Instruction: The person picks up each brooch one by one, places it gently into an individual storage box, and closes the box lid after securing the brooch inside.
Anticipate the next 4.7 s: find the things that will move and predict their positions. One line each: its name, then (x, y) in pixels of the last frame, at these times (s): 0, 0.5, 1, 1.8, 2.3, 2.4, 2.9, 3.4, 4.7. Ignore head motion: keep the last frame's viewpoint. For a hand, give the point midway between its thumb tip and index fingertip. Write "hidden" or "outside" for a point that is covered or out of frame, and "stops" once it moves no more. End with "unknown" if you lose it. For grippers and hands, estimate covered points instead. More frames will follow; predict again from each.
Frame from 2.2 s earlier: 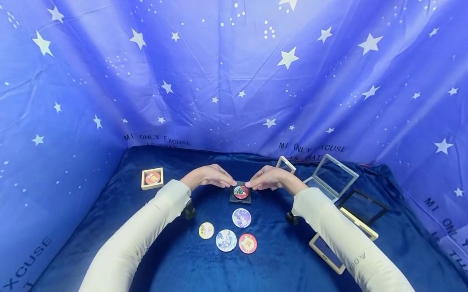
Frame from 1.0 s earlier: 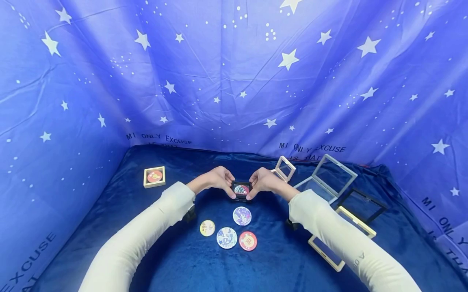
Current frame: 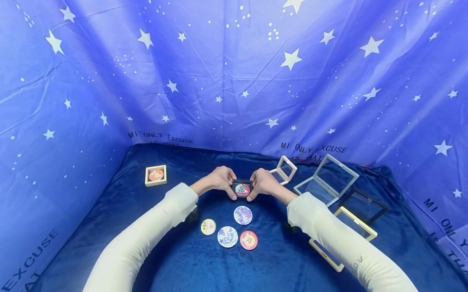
small black display box with brooch: (242, 190) (242, 190) (242, 190) (241, 191) (232, 181) (227, 177) (202, 166) (189, 165) (184, 166)
left hand: (242, 190) (242, 191) (241, 191) (238, 189) (231, 181) (226, 177) (199, 166) (185, 165) (178, 165)
right hand: (255, 192) (255, 192) (256, 192) (254, 192) (260, 172) (264, 164) (292, 150) (296, 159) (298, 167)

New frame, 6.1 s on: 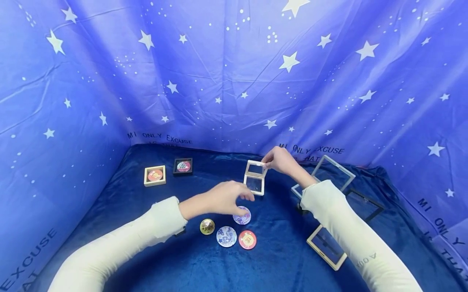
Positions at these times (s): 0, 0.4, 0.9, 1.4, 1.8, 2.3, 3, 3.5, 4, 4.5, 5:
small pale pink display box: (255, 178) (252, 185) (252, 186) stops
round red and gold brooch: (247, 239) (247, 239) (249, 240) (249, 240) (256, 237) (253, 193) stops
left hand: (257, 208) (259, 238) (256, 246) (258, 246) (263, 241) (264, 197) (261, 194) (260, 195) (259, 196) (260, 196) (264, 177)
right hand: (269, 165) (265, 174) (264, 175) (264, 176) (264, 176) (265, 175) (264, 175) (264, 175) (264, 176) (264, 176) (262, 173)

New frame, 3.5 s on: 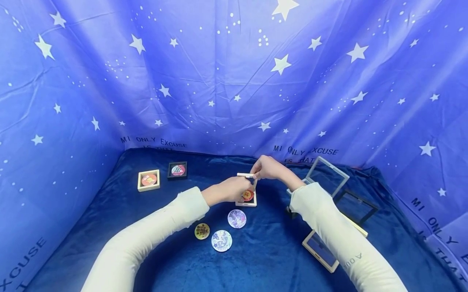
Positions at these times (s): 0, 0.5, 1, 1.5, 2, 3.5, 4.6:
left hand: (255, 197) (254, 198) (255, 198) (258, 179) (239, 173) (244, 196) (244, 197)
right hand: (258, 177) (259, 178) (259, 178) (257, 175) (260, 173) (258, 195) (258, 197)

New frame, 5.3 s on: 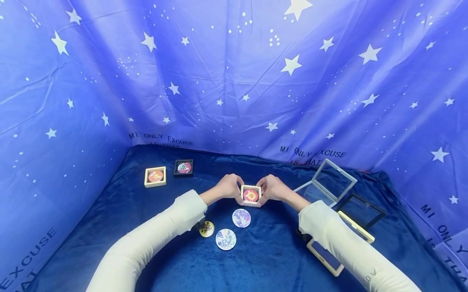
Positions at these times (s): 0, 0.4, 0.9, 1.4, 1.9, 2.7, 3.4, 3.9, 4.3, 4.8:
small pale pink display box: (251, 195) (251, 196) (251, 196) (242, 188) (221, 174) (211, 168) stops
round red and gold brooch: (251, 195) (251, 196) (251, 196) (242, 188) (221, 173) (211, 168) stops
large yellow display box: (338, 244) (338, 244) (338, 244) (338, 244) (338, 244) (338, 244) (339, 241) (339, 240) (332, 230) (309, 204)
left hand: (249, 195) (247, 196) (247, 193) (240, 187) (220, 174) (207, 167) (203, 168) (203, 168) (204, 164) (219, 161)
right hand: (263, 198) (263, 198) (264, 198) (262, 187) (284, 166) (349, 205) (358, 227) (359, 230) (351, 219) (324, 192)

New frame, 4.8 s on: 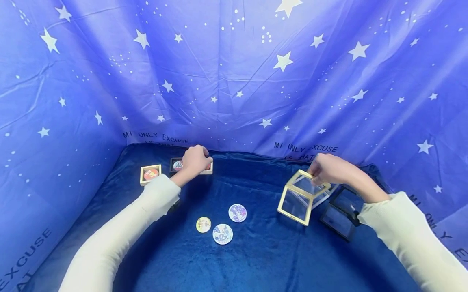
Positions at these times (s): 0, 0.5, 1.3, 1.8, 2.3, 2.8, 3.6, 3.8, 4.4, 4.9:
large yellow display box: (303, 196) (277, 187) (264, 192) stops
small round yellow brooch: (203, 224) (203, 224) (203, 224) (203, 225) (203, 224) (207, 220) (224, 206) (238, 198) (257, 195) (259, 197)
left hand: (215, 158) (238, 178) (233, 215) (211, 228) (208, 228) (213, 226) (230, 209) (244, 200) (265, 198) (266, 199)
right hand: (317, 185) (292, 174) (276, 177) (272, 177) (267, 175) stops

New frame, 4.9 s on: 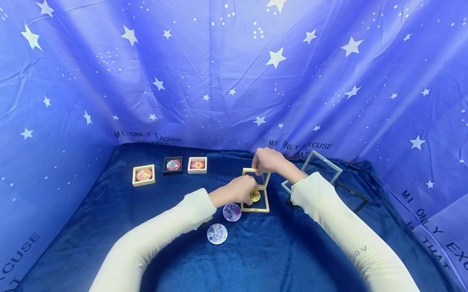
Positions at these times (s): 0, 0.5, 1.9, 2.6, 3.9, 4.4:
left hand: (261, 198) (261, 200) (259, 172) (251, 173) (253, 176) (253, 182)
right hand: (262, 173) (261, 173) (265, 165) (274, 172) (271, 177) (271, 181)

